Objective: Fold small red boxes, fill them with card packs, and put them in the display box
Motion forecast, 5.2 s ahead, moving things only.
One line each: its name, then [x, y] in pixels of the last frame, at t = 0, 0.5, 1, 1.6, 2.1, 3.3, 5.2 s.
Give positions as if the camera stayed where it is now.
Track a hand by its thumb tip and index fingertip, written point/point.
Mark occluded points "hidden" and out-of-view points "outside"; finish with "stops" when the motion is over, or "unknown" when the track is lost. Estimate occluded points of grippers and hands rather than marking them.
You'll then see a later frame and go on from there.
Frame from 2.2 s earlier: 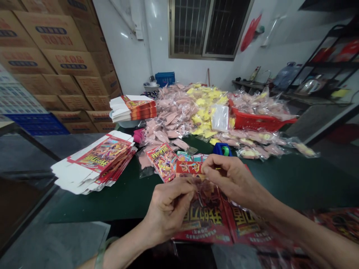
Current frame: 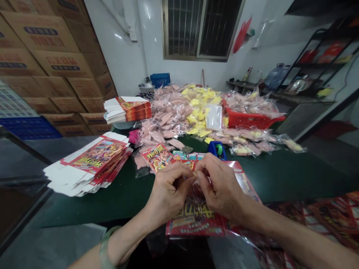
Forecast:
red display box in clear plastic wrap: [209, 209] [217, 205] [216, 206] [216, 205] [215, 206] [207, 195] [211, 196]
left hand: [194, 177]/[196, 184] [191, 173]/[188, 181] [193, 173]/[187, 179] [194, 174]/[187, 175] [191, 173]/[184, 177] [180, 164]/[177, 167] [183, 159]/[176, 168]

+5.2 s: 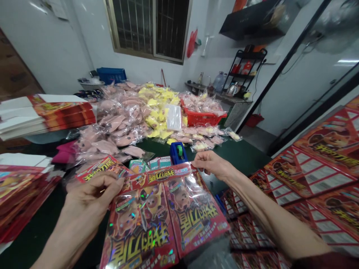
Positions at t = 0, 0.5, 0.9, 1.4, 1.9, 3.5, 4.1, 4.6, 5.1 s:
red display box in clear plastic wrap: [165, 218] [171, 221] [169, 221] [170, 220] [173, 217] outside outside outside outside
left hand: [127, 182]/[118, 195] [121, 181]/[115, 198] [119, 182]/[111, 199] [117, 183]/[101, 193] [106, 223]/[100, 233] [97, 225]/[68, 222] [66, 146]/[84, 135] unknown
right hand: [190, 164]/[198, 166] [190, 166]/[189, 166] [188, 162]/[197, 169] [186, 160]/[197, 168] [182, 164]/[186, 171] [182, 257]/[185, 263] [118, 203]/[127, 213] [135, 189]/[134, 203] [182, 211]/[177, 214]

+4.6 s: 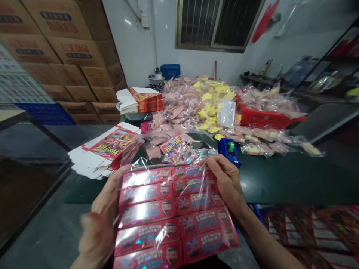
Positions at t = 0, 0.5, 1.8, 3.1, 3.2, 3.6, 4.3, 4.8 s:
red display box in clear plastic wrap: [175, 215] [194, 221] [176, 216] [181, 195] [174, 193] [173, 189] [175, 186] [177, 191]
left hand: [112, 196]/[129, 173] [156, 187]/[154, 171] [122, 233]/[120, 233] [150, 180]/[149, 186] [149, 178]/[148, 187] [134, 166]/[135, 176] [134, 186]/[143, 196] [136, 191]/[137, 202]
right hand: [209, 160]/[205, 169] [252, 188]/[246, 188] [220, 225]/[235, 193] [210, 169]/[212, 162] [180, 170]/[184, 152] [148, 180]/[149, 188] [147, 185]/[147, 194] [150, 191]/[148, 194]

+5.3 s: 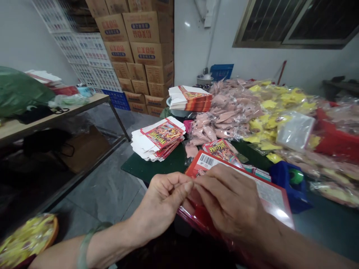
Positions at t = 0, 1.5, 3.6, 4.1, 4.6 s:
left hand: [198, 183]/[198, 196] [194, 195]/[200, 206] [200, 171]/[194, 169] [197, 172]/[196, 171] [202, 175]/[197, 167]
right hand: [201, 189]/[198, 190] [209, 181]/[205, 190] outside [292, 239]/[300, 234] [311, 229]/[304, 241]

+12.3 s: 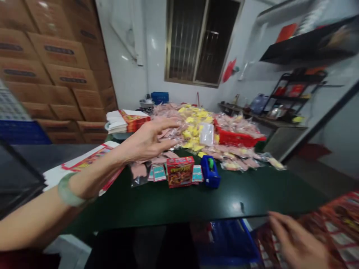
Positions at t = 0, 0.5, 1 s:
small red printed box: [180, 172] [167, 166] [163, 194]
left hand: [179, 143]/[183, 128] [149, 185]/[146, 170] [161, 190]/[156, 180]
right hand: [252, 216]/[249, 213] [183, 172]/[187, 163] [185, 196]/[186, 187]

